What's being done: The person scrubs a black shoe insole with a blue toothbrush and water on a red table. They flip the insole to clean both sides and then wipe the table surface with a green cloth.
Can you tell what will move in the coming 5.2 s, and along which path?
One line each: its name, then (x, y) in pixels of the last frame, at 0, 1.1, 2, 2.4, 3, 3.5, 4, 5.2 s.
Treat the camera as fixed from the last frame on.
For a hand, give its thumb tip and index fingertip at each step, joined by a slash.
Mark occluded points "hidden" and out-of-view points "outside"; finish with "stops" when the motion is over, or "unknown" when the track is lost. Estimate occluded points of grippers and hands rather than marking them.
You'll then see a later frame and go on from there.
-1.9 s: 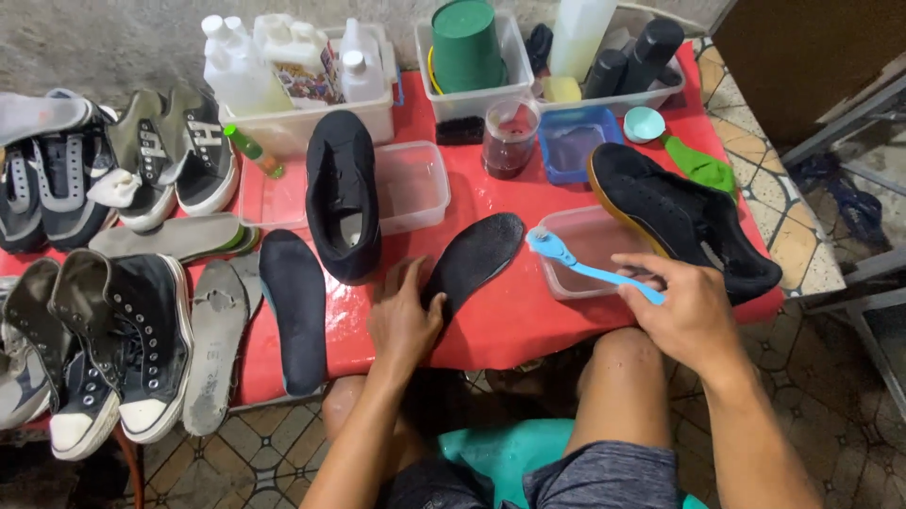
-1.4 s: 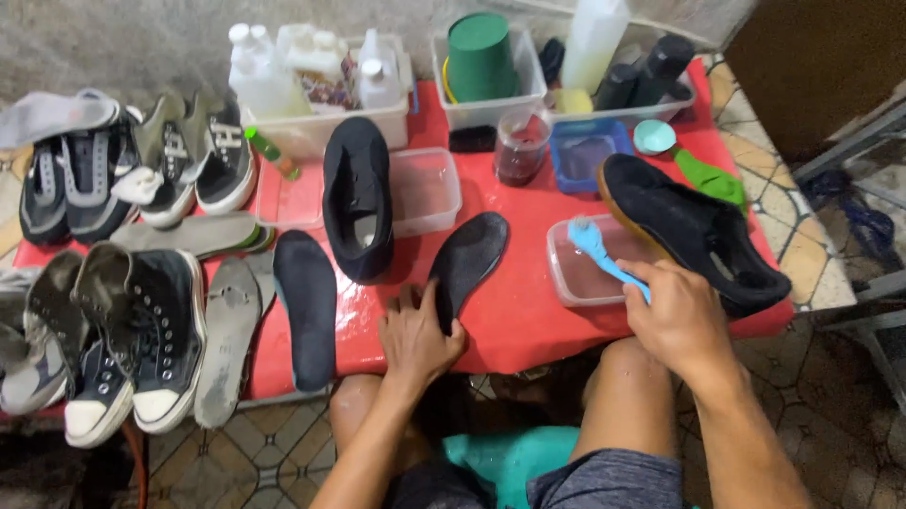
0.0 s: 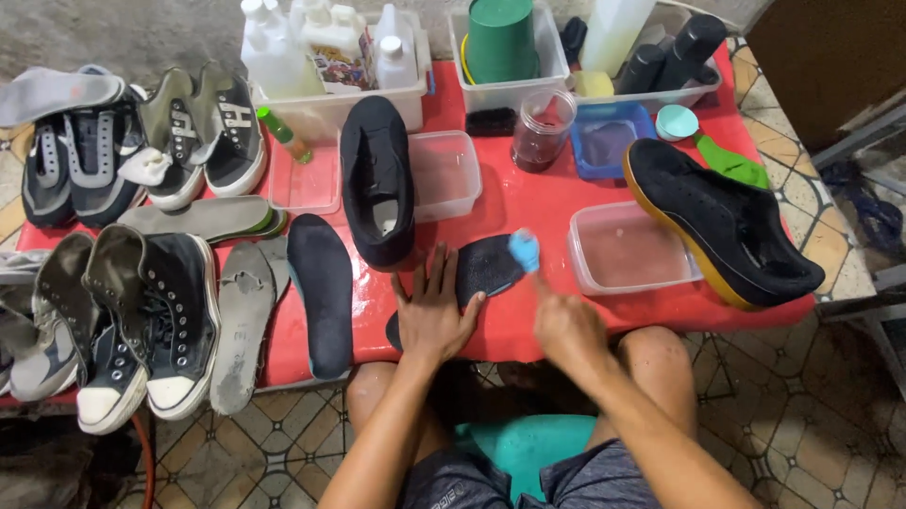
blue toothbrush-style brush: (539, 280) (513, 295) (632, 266) (642, 265) (496, 329) (524, 292) (492, 325) (523, 295)
black shoe insole: (457, 283) (462, 281) (473, 303) (478, 284) (469, 301) stops
left hand: (480, 293)/(453, 252) (485, 296)/(448, 256) (471, 275)/(455, 266) (516, 341)/(517, 331) (453, 339)/(438, 301) (472, 325)/(432, 278) stops
right hand: (534, 314)/(538, 305) (531, 329)/(521, 309) (635, 287)/(625, 266) (655, 276)/(639, 260) (517, 349)/(496, 316) (525, 322)/(519, 310) (513, 345)/(499, 317) (523, 328)/(530, 329)

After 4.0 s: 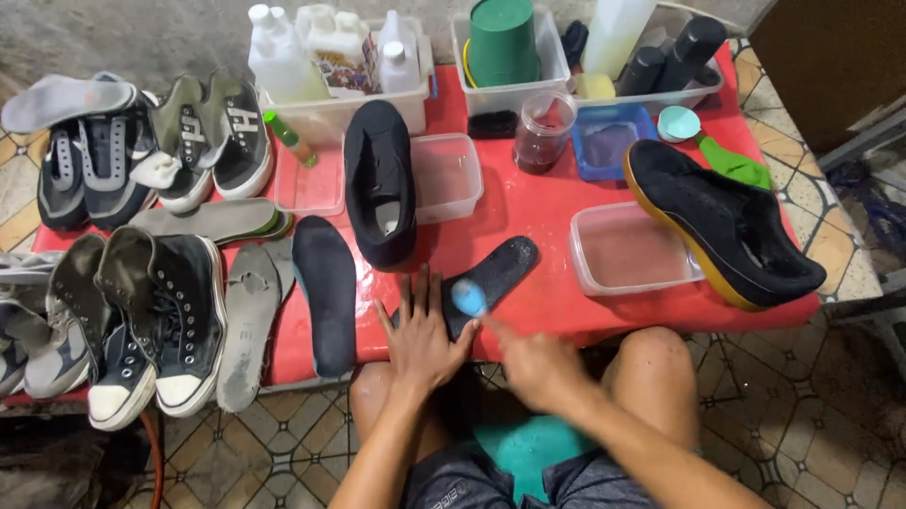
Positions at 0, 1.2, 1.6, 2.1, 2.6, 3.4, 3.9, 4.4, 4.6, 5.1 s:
blue toothbrush-style brush: (493, 322) (523, 292) (487, 320) (539, 263) (501, 309) (518, 307) (510, 305) (517, 291) (493, 303) (522, 255)
left hand: (477, 319)/(433, 270) (476, 324)/(438, 274) (478, 321)/(440, 273) (479, 322)/(441, 274) (479, 320)/(448, 268) (479, 320)/(447, 270) (475, 327)/(448, 273) (477, 325)/(448, 274) (478, 323)/(448, 272) (467, 305)/(443, 254)
right hand: (513, 342)/(500, 315) (523, 325)/(530, 326) (509, 339)/(505, 332) (539, 309)/(535, 289) (533, 347)/(510, 298) (541, 342)/(519, 302) (522, 342)/(515, 327) (524, 319)/(529, 308) (524, 320)/(506, 284) (522, 297)/(525, 284)

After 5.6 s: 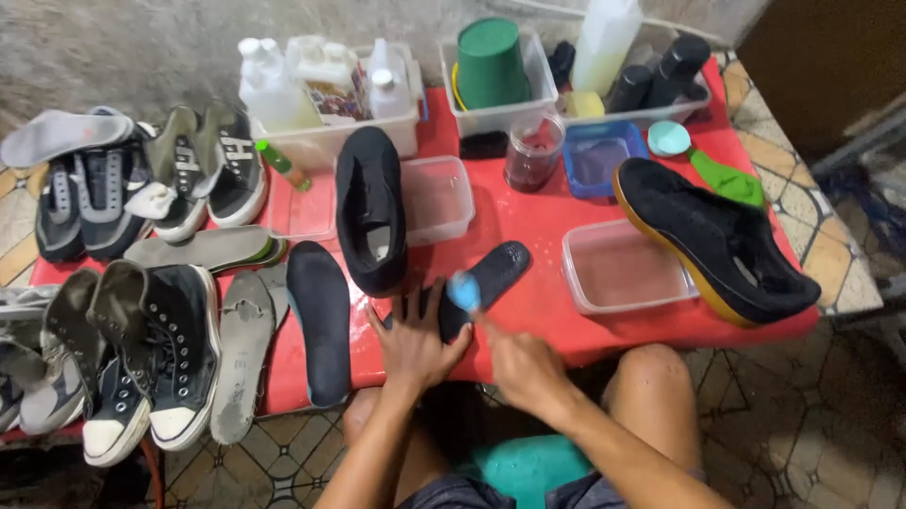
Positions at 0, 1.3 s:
blue toothbrush-style brush: (481, 318) (504, 300)
right hand: (499, 335)/(497, 339) (529, 336)/(510, 289)

